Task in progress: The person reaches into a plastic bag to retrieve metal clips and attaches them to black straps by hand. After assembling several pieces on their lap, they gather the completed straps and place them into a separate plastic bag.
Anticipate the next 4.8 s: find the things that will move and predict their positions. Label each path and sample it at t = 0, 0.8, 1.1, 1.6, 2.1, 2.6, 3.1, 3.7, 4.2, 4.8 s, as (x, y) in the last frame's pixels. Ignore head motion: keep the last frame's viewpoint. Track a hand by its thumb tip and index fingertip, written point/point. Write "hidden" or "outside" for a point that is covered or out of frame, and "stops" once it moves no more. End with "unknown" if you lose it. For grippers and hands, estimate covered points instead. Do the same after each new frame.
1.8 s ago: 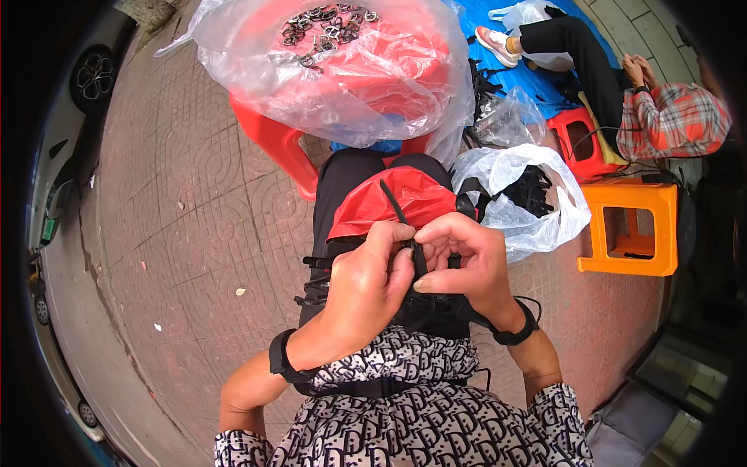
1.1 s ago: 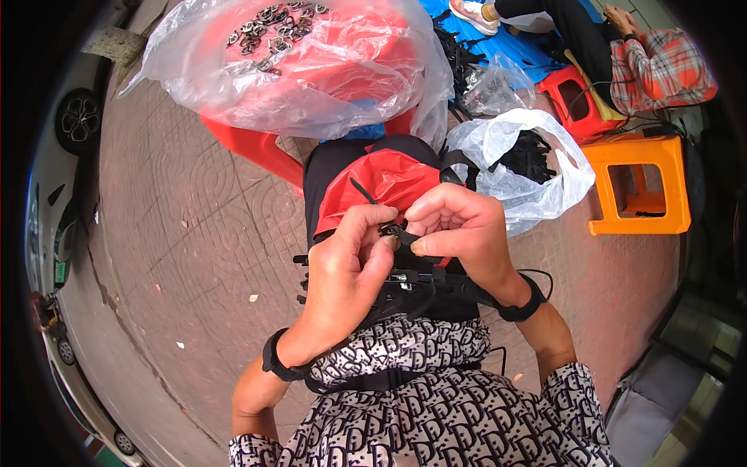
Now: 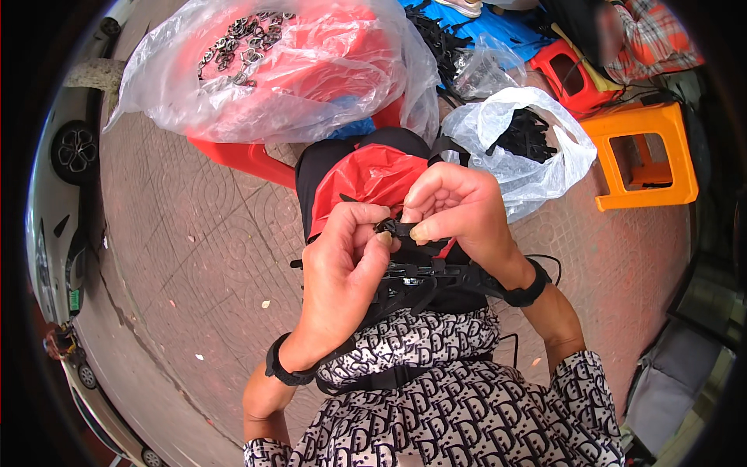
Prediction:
small metal clip: (386, 226) (389, 231) (393, 232) (396, 234) (400, 235) (399, 239) (398, 239) (401, 239) (401, 238) (400, 251)
left hand: (381, 237)/(381, 218) (390, 241)/(383, 220) (389, 242)/(387, 221) (387, 241)/(387, 222) (391, 243)/(391, 225) (395, 244)/(393, 227) (395, 246)/(393, 229) (398, 245)/(397, 231) (399, 246)/(397, 232) (397, 259)/(401, 239)
right hand: (418, 227)/(410, 202) (420, 236)/(420, 226) (420, 235)/(423, 225) (416, 245)/(418, 225) (420, 240)/(420, 223) (419, 242)/(418, 225) (420, 249)/(412, 230) (417, 244)/(410, 221) (416, 248)/(418, 234) (418, 252)/(419, 242)

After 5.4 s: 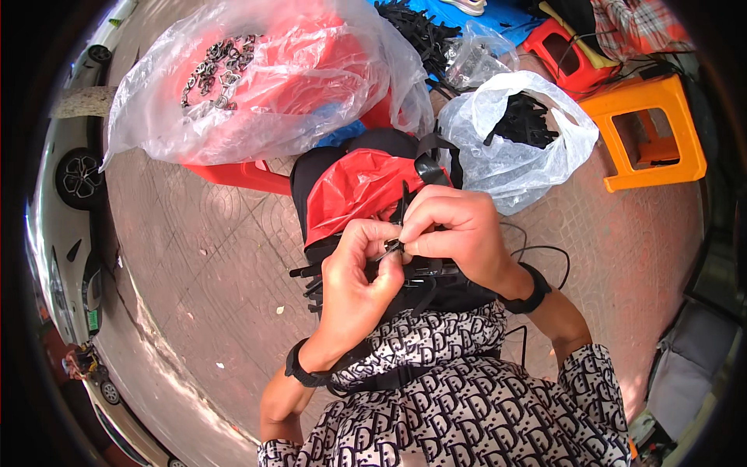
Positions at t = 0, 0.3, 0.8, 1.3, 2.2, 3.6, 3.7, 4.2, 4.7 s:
black strap: (400, 228) (395, 230) (378, 242) (387, 217) (330, 227) (305, 213) (305, 208) (325, 199) (360, 209)
small metal clip: (393, 245) (390, 236) (381, 228) (371, 218) (320, 226) (299, 210) (300, 205) (322, 196) hidden
left hand: (393, 254)/(396, 234) (390, 245)/(393, 223) (379, 250)/(380, 220) (366, 229)/(367, 213) (316, 234)/(313, 219) (295, 226)/(286, 203) (293, 220)/(288, 199) (318, 213)/(312, 188) (366, 223)/(371, 225)
right hand: (412, 243)/(410, 234) (404, 240)/(407, 231) (381, 255)/(359, 230) (398, 223)/(379, 213) (336, 233)/(331, 229) (312, 202)/(297, 184) (311, 199)/(298, 183) (327, 194)/(314, 177) (353, 208)/(370, 195)

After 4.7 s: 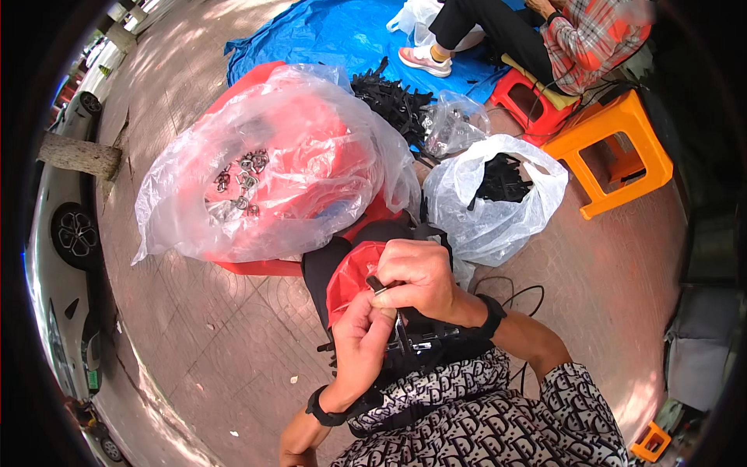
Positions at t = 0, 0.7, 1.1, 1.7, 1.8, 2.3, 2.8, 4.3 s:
black strap: hidden hidden (415, 290) (398, 288) (380, 287) (396, 289) (366, 306) (391, 300)
small metal clip: hidden (366, 319) hidden hidden hidden (344, 307) (351, 307) (360, 286)
left hand: (390, 306)/(394, 306) (372, 317)/(378, 298) (395, 307)/(390, 291) (393, 310)/(397, 309) (386, 305)/(389, 305) (354, 309)/(360, 283) (352, 313)/(365, 280) (349, 284)/(348, 275)
right hand: (381, 297)/(393, 285) (437, 296)/(437, 293) (425, 299)/(422, 286) (387, 276)/(380, 262) (388, 288)/(381, 280) (400, 301)/(388, 291) (378, 312)/(359, 301) (367, 285)/(357, 268)

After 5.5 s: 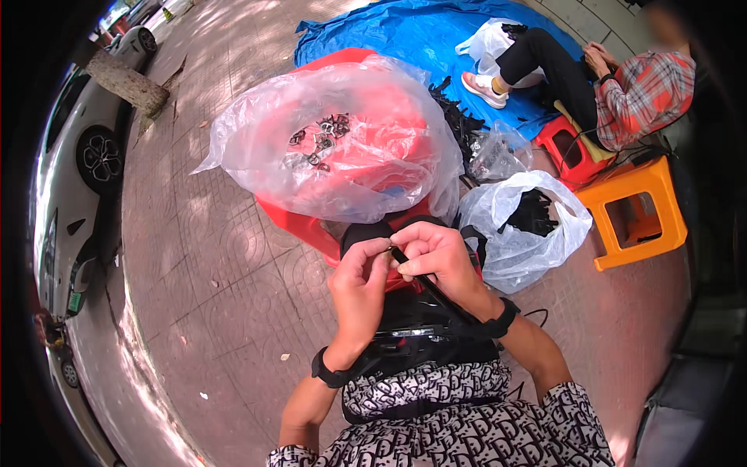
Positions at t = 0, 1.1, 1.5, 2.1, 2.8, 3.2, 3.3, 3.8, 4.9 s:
black strap: (418, 276) (425, 282) (415, 270) (398, 289) (405, 275) (410, 287) (414, 289) (412, 303) (423, 311)
small metal clip: (392, 249) (402, 257) (409, 266) (400, 290) (415, 281) (416, 288) (416, 290) (418, 300) (423, 311)
left hand: (385, 256)/(387, 244) (398, 263)/(397, 253) (402, 270)/(399, 261) (403, 297)/(401, 277) (415, 291)/(415, 274) (416, 296)/(414, 277) (420, 292)/(419, 272) (424, 309)/(420, 289) (408, 313)/(420, 297)
right hand: (404, 266)/(394, 243) (408, 269)/(396, 250) (415, 274)/(407, 257) (412, 294)/(393, 256) (422, 283)/(428, 280) (420, 279)/(426, 275) (428, 278)/(433, 274) (434, 293)/(439, 286) (436, 325)/(440, 311)

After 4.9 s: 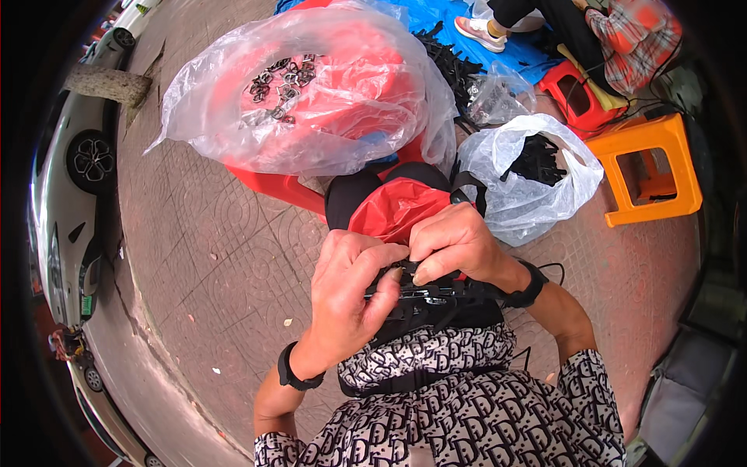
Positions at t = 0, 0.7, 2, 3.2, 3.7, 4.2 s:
black strap: (404, 270) (404, 263) (384, 252) (408, 240) (399, 239) (399, 241)
small metal clip: (403, 270) (397, 260) (385, 253) (404, 239) (405, 244) (402, 250)
left hand: (386, 272)/(397, 253) (393, 263)/(394, 247) (390, 254)/(387, 234) (389, 244)/(390, 233) (394, 256)/(397, 242) (398, 266)/(399, 248)
right hand: (420, 285)/(426, 269) (414, 281)/(427, 265) (395, 251)/(391, 239) (418, 242)/(417, 240) (409, 232)/(396, 213) (410, 256)/(392, 233)

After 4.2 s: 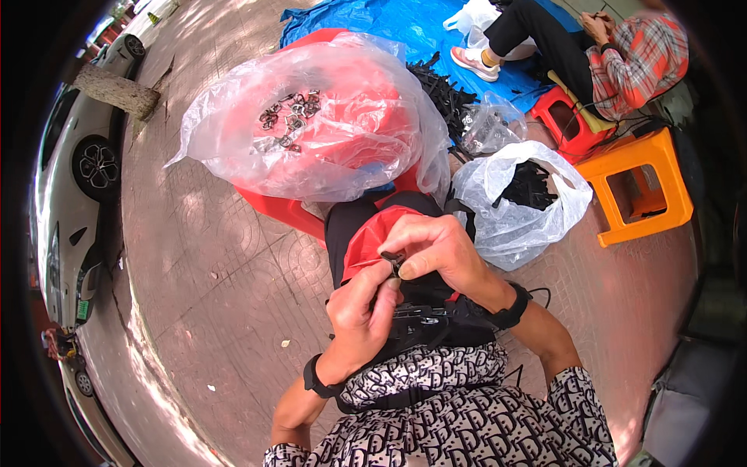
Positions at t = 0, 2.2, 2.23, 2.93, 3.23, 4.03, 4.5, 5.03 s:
black strap: hidden (405, 262) (405, 262) (407, 271) (432, 235) (436, 256) (424, 261) (413, 258)
handful of metal clips: hidden hidden hidden hidden hidden hidden (277, 115) (361, 245)
left hand: (391, 282)/(392, 265) (390, 271)/(399, 250) (389, 271)/(399, 250) (411, 255)/(414, 239) (359, 173)/(356, 156) (286, 97)/(285, 95) (267, 105)/(277, 97) (360, 229)/(371, 213)
right hand: (402, 272)/(385, 251) (419, 258)/(408, 245) (420, 259)/(409, 243) (418, 275)/(407, 254) (444, 246)/(450, 235) (450, 263)/(451, 254) (443, 267)/(439, 256) (432, 269)/(436, 259)

